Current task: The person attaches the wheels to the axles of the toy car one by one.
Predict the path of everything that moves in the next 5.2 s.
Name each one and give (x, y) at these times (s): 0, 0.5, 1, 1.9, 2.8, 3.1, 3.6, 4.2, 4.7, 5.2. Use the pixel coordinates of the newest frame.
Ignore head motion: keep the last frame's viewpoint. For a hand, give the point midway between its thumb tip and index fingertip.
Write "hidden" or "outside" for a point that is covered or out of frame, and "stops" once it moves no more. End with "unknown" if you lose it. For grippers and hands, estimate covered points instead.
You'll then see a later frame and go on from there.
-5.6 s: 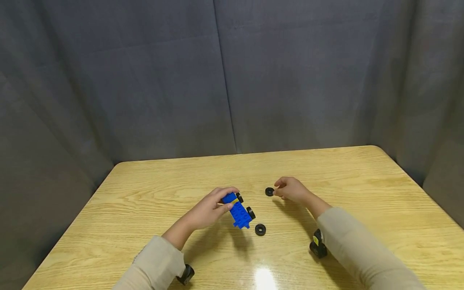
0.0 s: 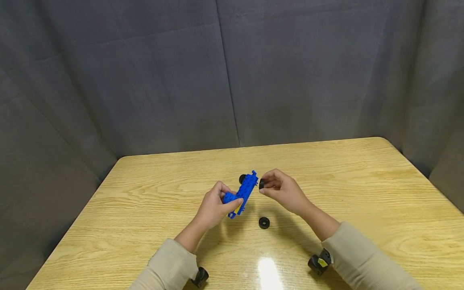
blue toy car: (242, 193) (244, 195) (245, 196) (248, 196) (248, 195) (248, 195) (249, 197) (250, 201) stops
left hand: (238, 195) (240, 197) (246, 191) (247, 194) (243, 189) (244, 189) (246, 191) (247, 196) stops

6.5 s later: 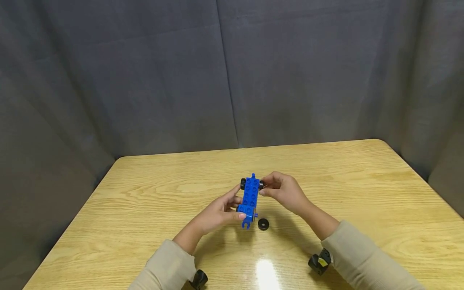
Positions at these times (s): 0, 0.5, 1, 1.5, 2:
blue toy car: (249, 200) (247, 196) (243, 194) stops
black toy wheel: (261, 184) (257, 180) (253, 179) (252, 177) (250, 176)
left hand: (244, 194) (241, 190) (238, 188) stops
right hand: (259, 185) (260, 183) (262, 193) (262, 206) (261, 214)

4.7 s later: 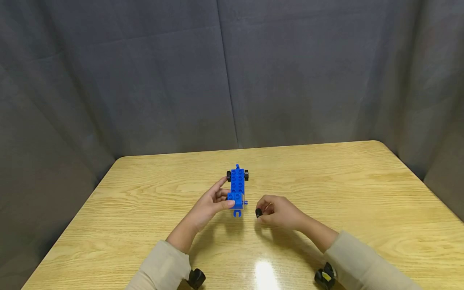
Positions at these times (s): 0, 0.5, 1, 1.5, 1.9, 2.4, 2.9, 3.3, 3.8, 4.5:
blue toy car: (237, 189) (239, 190) (241, 192) (243, 192) (242, 192) (244, 192) (246, 192) (247, 193) (250, 192) (254, 193)
black toy wheel: (246, 175) (248, 176) (250, 177) (252, 178) (252, 176) (252, 175) (254, 176) (256, 177) (259, 176) (265, 178)
black toy wheel: (259, 213) (258, 207) (257, 205) (256, 205) (255, 205) (256, 203) (258, 205) (261, 206) stops
left hand: (232, 185) (233, 186) (235, 187) (237, 187) (237, 187) (238, 187) (240, 189) (243, 189) (245, 189) (248, 188)
right hand: (257, 211) (256, 206) (255, 203) (254, 201) (253, 201) (255, 200) (257, 202) (258, 203) stops

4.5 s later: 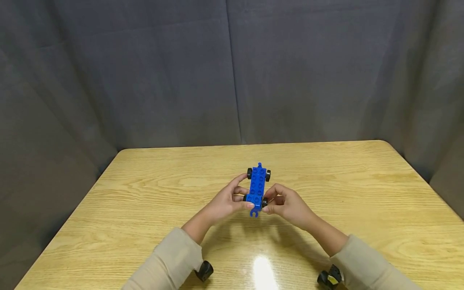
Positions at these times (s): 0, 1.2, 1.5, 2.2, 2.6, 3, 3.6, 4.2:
blue toy car: (257, 189) (253, 196) (254, 200) (257, 209) (257, 209) (256, 205) (258, 204) (261, 202)
black toy wheel: (268, 175) (267, 184) (269, 190) (272, 202) (274, 204) (274, 204) (275, 207) (275, 208)
black toy wheel: (265, 204) (257, 212) (257, 217) (256, 227) (254, 227) (251, 221) (249, 217) (250, 213)
left hand: (250, 185) (247, 189) (248, 193) (250, 200) (250, 199) (248, 198) (246, 196) (250, 198)
right hand: (262, 201) (268, 192) (271, 188) (269, 185) (269, 188) (271, 189) (275, 193) (277, 196)

